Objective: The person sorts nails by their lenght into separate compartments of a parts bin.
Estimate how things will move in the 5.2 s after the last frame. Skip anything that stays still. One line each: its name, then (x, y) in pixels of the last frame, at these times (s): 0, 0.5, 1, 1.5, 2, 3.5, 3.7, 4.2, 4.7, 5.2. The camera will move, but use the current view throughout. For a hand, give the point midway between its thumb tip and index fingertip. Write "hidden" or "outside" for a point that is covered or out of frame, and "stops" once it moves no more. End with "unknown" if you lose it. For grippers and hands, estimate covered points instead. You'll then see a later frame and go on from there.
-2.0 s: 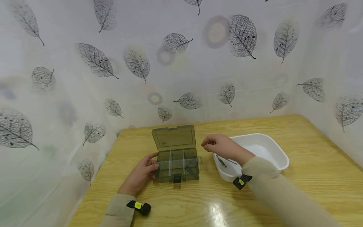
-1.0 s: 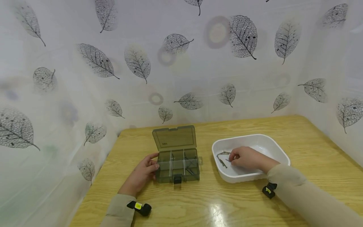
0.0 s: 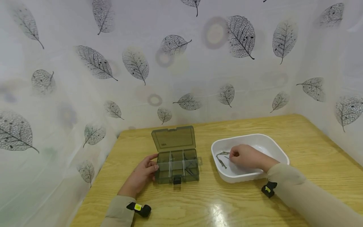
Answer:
long silver nail: (229, 158) (222, 154) (203, 156) (190, 161) (191, 170) stops
right hand: (231, 160) (220, 153) (202, 156) (190, 161) (191, 162) (232, 152) (233, 157) (236, 163) (237, 166) (234, 158)

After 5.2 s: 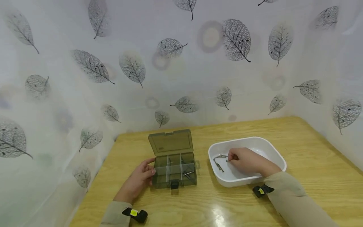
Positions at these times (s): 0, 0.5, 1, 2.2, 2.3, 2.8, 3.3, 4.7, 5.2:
short metal nail: (229, 161) (223, 155) (200, 158) (178, 164) hidden hidden hidden hidden hidden
short metal nail: (230, 162) (230, 162) (230, 162) (230, 162) (230, 162) hidden hidden (227, 163) (222, 158)
right hand: (231, 162) (223, 156) (199, 159) (178, 164) (182, 162) (205, 155) (224, 158) (228, 163) (221, 160)

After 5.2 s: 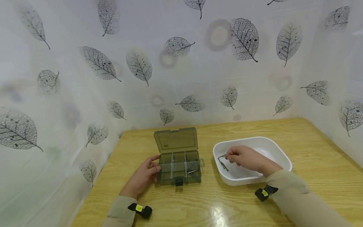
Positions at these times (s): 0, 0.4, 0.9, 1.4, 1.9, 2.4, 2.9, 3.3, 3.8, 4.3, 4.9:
short metal nail: (227, 157) (209, 155) (187, 154) (178, 155) (178, 166) (178, 166) hidden hidden hidden hidden hidden
right hand: (226, 158) (209, 156) (187, 154) (178, 155) (185, 155) (206, 151) (225, 155) (228, 157) (231, 163) stops

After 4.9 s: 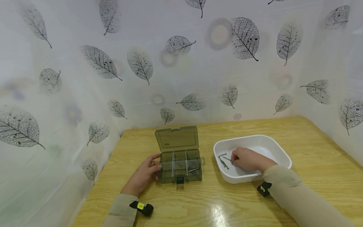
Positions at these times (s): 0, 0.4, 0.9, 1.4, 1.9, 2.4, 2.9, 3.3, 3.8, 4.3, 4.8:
thin metal nail: (227, 159) (227, 157) (217, 156) (191, 152) (169, 157) (164, 155) hidden hidden hidden hidden hidden
right hand: (233, 164) (227, 157) (212, 153) (189, 152) (168, 157) (164, 155) (179, 151) (196, 150) (218, 153) (225, 164) (226, 166)

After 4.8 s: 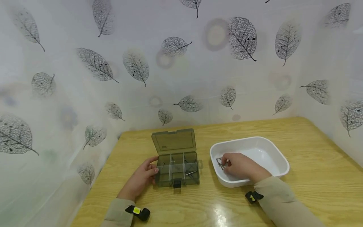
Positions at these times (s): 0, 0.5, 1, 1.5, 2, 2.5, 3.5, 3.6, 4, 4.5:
medium metal nail: (222, 165) (224, 163) (224, 163) (222, 160) (217, 157) (192, 161) hidden hidden hidden hidden
medium metal nail: hidden (223, 166) (223, 166) hidden hidden hidden hidden hidden hidden (225, 158)
right hand: (224, 169) (226, 169) (227, 167) (224, 161) (216, 155) (192, 159) (189, 156) (194, 153) (216, 154) (226, 163)

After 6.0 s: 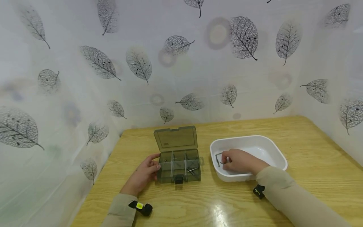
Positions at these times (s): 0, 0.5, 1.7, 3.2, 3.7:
medium metal nail: (223, 164) (224, 164) (190, 159) hidden hidden
right hand: (224, 166) (226, 164) (189, 160) (188, 155) (215, 153)

